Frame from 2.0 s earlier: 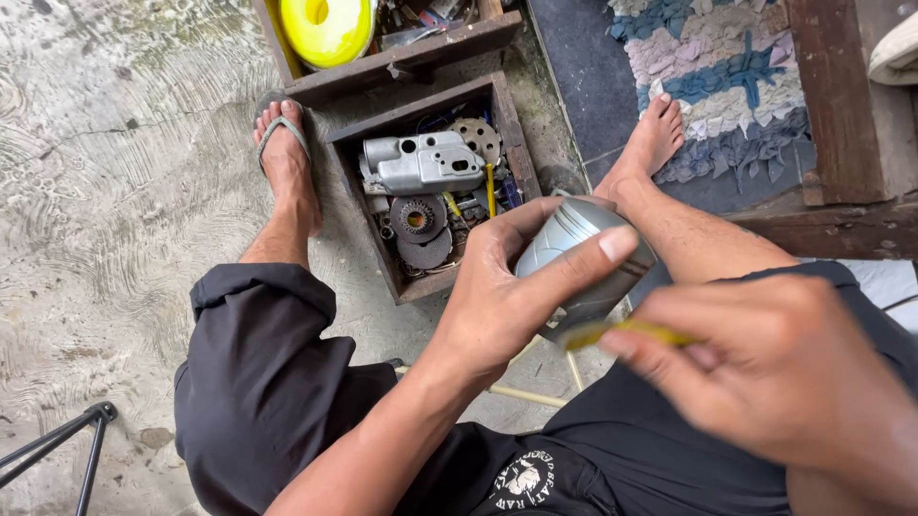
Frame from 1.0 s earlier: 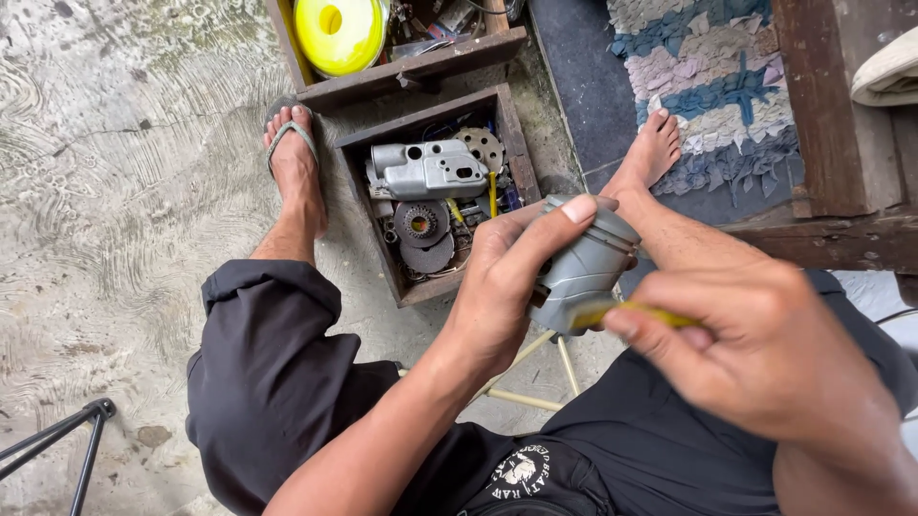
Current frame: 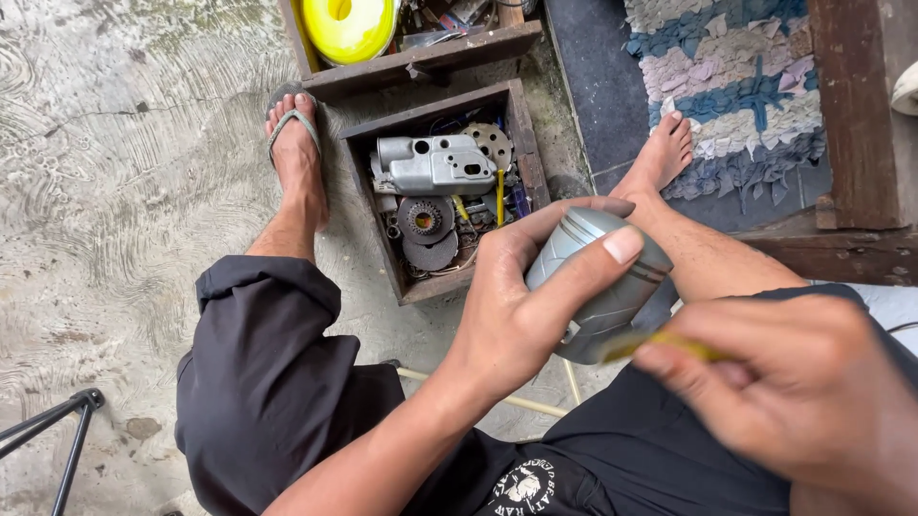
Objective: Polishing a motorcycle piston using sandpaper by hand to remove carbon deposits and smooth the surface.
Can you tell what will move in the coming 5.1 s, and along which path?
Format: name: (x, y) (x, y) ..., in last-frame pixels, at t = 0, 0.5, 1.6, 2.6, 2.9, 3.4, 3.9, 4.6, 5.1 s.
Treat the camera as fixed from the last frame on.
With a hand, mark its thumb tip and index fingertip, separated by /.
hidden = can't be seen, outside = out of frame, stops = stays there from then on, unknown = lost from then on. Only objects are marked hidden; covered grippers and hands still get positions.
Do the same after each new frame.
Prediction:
yellow-handled wire brush: (691, 345) (702, 332) (685, 343) (707, 317) (713, 316) (719, 310) (687, 330) (659, 359) (658, 359)
left hand: (616, 247)/(633, 223) (602, 239)/(624, 216) (586, 227)/(631, 225) (606, 241)/(637, 227) (636, 259)/(628, 196) (603, 227)/(627, 240) (604, 235)/(619, 221) (600, 243)/(612, 222) (600, 243)/(609, 222)
right hand: (661, 351)/(671, 361) (666, 338)/(674, 346) (666, 345)/(670, 352) (669, 329)/(675, 332) (665, 340)/(669, 347) (674, 323)/(679, 331) (662, 341)/(670, 340) (639, 364)/(645, 368) (634, 363)/(655, 373)

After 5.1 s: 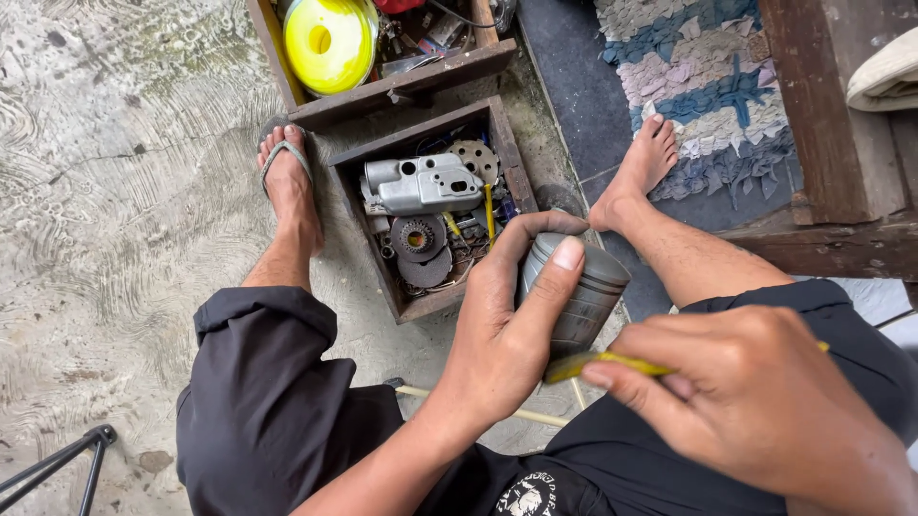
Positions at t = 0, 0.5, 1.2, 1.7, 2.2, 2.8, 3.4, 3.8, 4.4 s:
yellow-handled wire brush: (643, 365) (650, 364) (649, 357) (654, 348) (670, 336) (644, 365) (672, 362) (714, 303) (662, 338)
left hand: (569, 256)/(583, 233) (594, 273)/(598, 239) (554, 245)/(592, 229) (575, 258)/(595, 231) (574, 258)/(590, 230) (570, 255)/(591, 228) (589, 265)/(598, 214) (582, 258)/(595, 248) (582, 263)/(590, 238)
right hand: (619, 371)/(641, 380) (624, 369)/(655, 385) (618, 369)/(623, 370) (626, 364)/(639, 369) (629, 355)/(645, 366) (628, 367)/(639, 372) (645, 373)/(655, 377) (662, 331)/(660, 327) (631, 357)/(656, 370)

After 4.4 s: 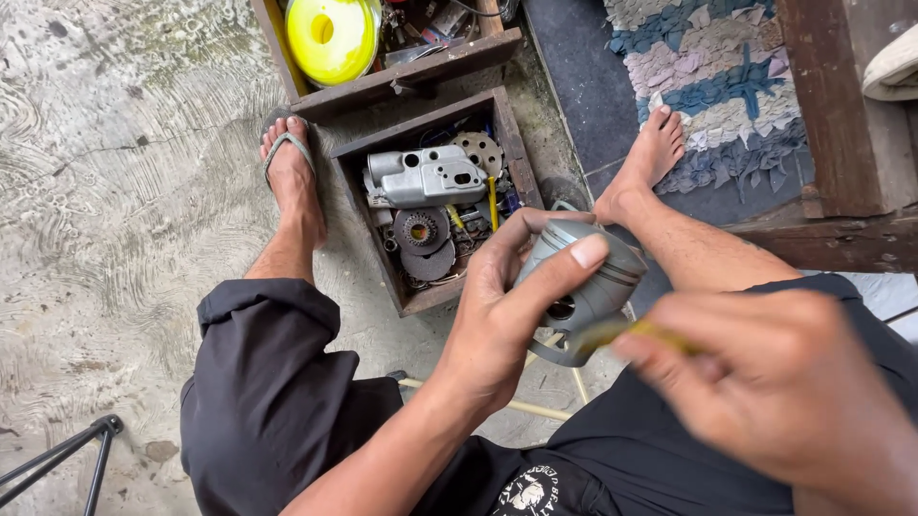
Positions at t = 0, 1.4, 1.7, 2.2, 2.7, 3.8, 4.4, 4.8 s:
yellow-handled wire brush: (667, 337) (665, 350) (690, 327) (690, 331) (677, 338) (702, 325) (646, 374) (698, 326)
left hand: (586, 260)/(594, 235) (606, 277)/(591, 228) (609, 280)/(595, 230) (603, 280)/(594, 231) (596, 276)/(588, 225) stops
right hand: (635, 356)/(660, 369) (634, 368)/(642, 368) (648, 351)/(660, 359) (650, 349)/(661, 350) (643, 354)/(652, 357) (647, 356)/(657, 359) (622, 380)/(633, 380) (650, 351)/(663, 358)

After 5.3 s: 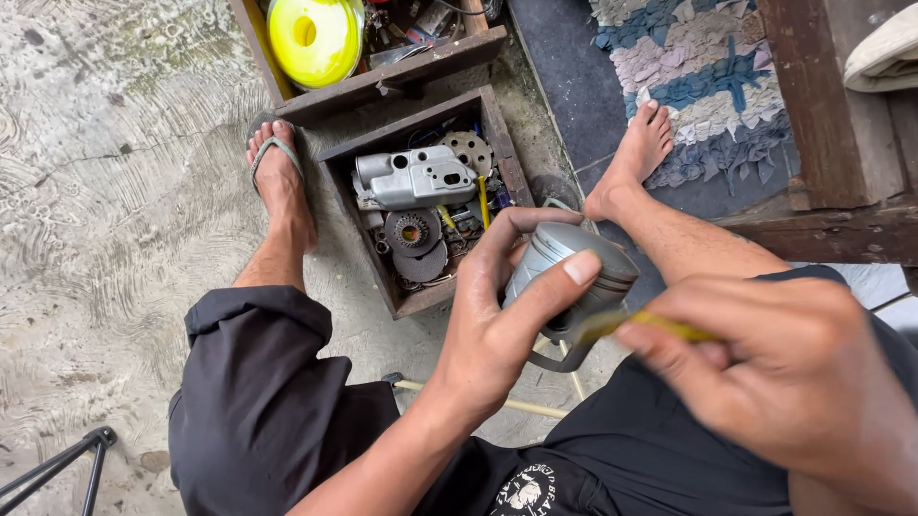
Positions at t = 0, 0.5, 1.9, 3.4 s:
yellow-handled wire brush: (674, 328) (648, 346) (667, 333) (624, 384)
right hand: (631, 348)/(641, 353) (618, 365)/(628, 365) (621, 364)/(628, 367) (607, 393)/(612, 391)

